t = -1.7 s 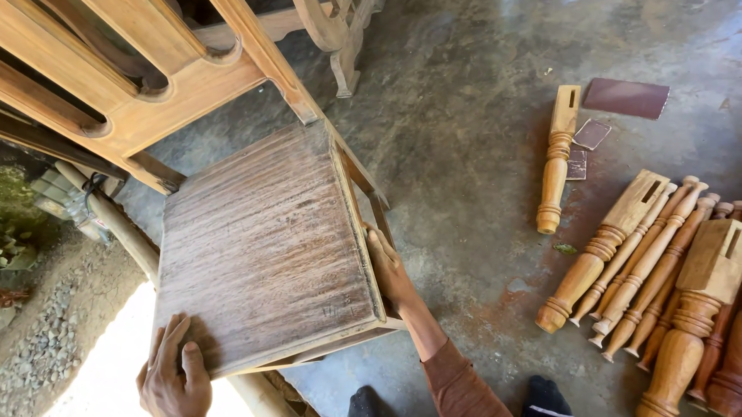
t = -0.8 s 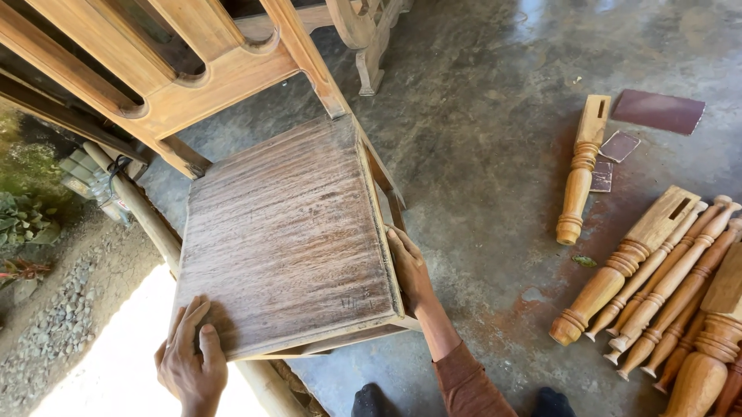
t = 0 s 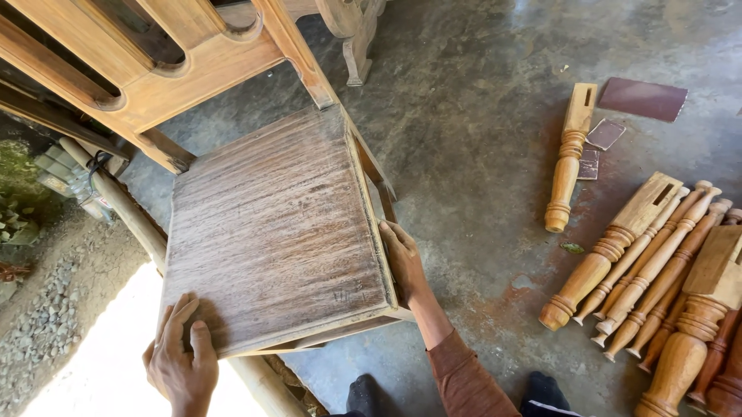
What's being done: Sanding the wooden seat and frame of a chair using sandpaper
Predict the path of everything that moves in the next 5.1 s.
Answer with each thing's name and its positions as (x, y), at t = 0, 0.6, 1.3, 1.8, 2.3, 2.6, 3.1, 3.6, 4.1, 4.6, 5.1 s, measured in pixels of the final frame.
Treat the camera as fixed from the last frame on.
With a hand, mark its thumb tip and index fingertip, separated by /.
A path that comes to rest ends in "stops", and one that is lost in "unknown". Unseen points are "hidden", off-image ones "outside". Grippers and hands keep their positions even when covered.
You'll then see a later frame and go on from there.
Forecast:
folded piece of sandpaper: (381, 229) (381, 230) (386, 240) (403, 237) (420, 216) (411, 199) (403, 175) (400, 184) (377, 159) (386, 153) (390, 168)
left hand: (196, 325)/(197, 306) (194, 325)/(194, 308) (210, 318)/(197, 289) (302, 228)/(281, 193) (354, 125)/(336, 110) (349, 124)/(334, 116) (338, 134)/(326, 130) (325, 128)/(316, 119) (329, 127)/(322, 116) (330, 127)/(323, 118) (331, 126)/(322, 123)
right hand: (384, 226)/(370, 224) (384, 228)/(370, 228) (392, 245)/(386, 227) (400, 238)/(396, 225) (423, 242)/(418, 207) (415, 223)/(408, 191) (401, 188)/(398, 160) (404, 207)/(396, 179) (381, 146)/(374, 124) (385, 156)/(382, 128) (389, 168)/(385, 139)

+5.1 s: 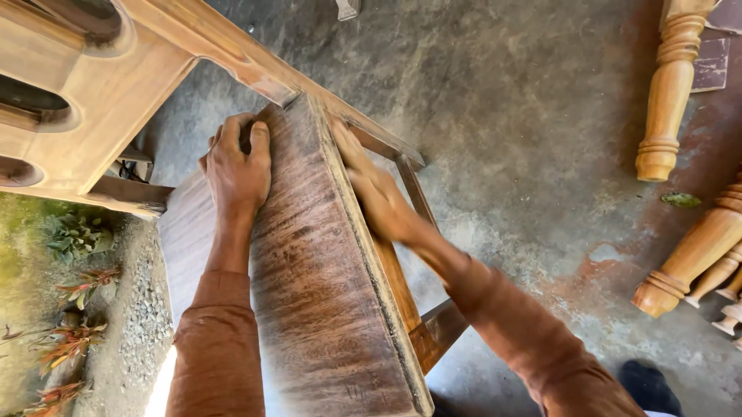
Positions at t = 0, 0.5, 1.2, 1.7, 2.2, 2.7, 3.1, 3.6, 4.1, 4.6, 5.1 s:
folded piece of sandpaper: (347, 166) (357, 193) (340, 127) (345, 134) (342, 148) (334, 135) (330, 134) (331, 141) (330, 131) (326, 134) (325, 138)
left hand: (263, 127)/(257, 122) (258, 125)/(255, 118) (265, 124)/(262, 118) (261, 126)/(257, 118) (260, 128)/(258, 121) (255, 126)/(254, 118) (255, 128)/(253, 117) (250, 130)/(250, 118) (253, 128)/(248, 121) (249, 128)/(247, 120) (244, 125)/(242, 115)
right hand: (343, 169)/(329, 127) (353, 195)/(336, 153) (346, 133)/(337, 102) (348, 146)/(341, 114) (346, 154)/(336, 118) (338, 137)/(324, 102) (334, 140)/(322, 103) (338, 151)/(321, 112) (334, 137)/(320, 100) (333, 138)/(316, 106) (330, 145)/(316, 106)

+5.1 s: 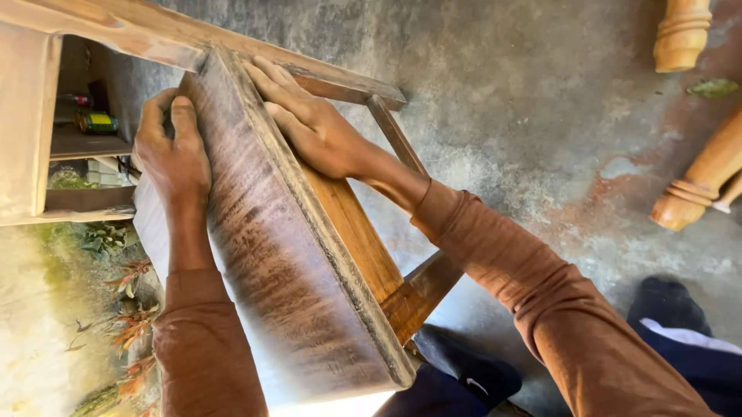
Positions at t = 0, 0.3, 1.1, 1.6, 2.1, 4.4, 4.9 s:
folded piece of sandpaper: (264, 102) (346, 248) (360, 281) (367, 292) (384, 327) hidden hidden
right hand: (269, 109)/(247, 67) (362, 273)/(332, 222) (373, 302)/(350, 246) (379, 309)/(353, 252) (397, 344)/(365, 282) unknown

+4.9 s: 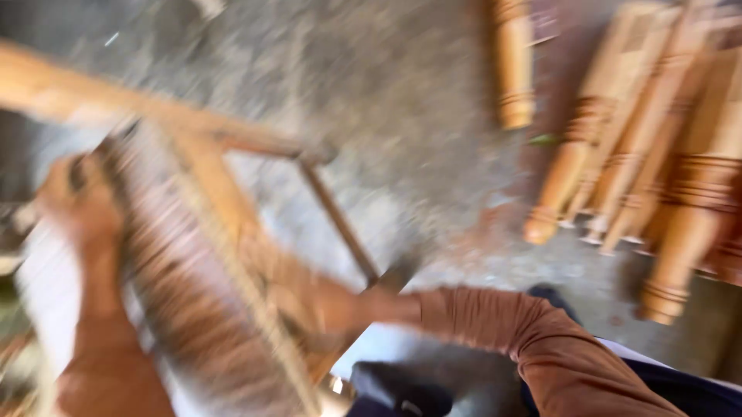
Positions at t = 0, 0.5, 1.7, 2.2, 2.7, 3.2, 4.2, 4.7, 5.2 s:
folded piece of sandpaper: hidden (265, 292) (282, 353) (256, 298) (269, 309) (297, 384) (327, 381) (348, 382) (317, 402)
left hand: (91, 160)/(91, 158) (114, 190)/(116, 181) (100, 195)/(106, 188) (100, 190)/(109, 187) (90, 193)/(96, 200) unknown
right hand: (288, 319)/(260, 278) (271, 306)/(242, 258) (287, 360)/(258, 308) (261, 305)/(234, 256) (280, 327)/(259, 278) (310, 401)/(282, 352) (334, 402)/(307, 370) (339, 395)/(319, 357) outside/(298, 389)

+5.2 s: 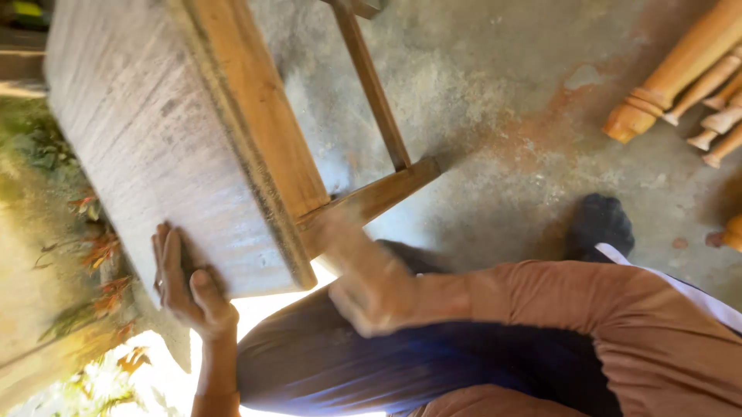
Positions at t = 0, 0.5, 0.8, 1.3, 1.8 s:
folded piece of sandpaper: (343, 249) (354, 250) (364, 244) (385, 236) (392, 215)
right hand: (335, 279)/(326, 233) (350, 270)/(346, 222) (366, 262)/(360, 212) (370, 259)/(372, 207) (385, 252)/(374, 197)

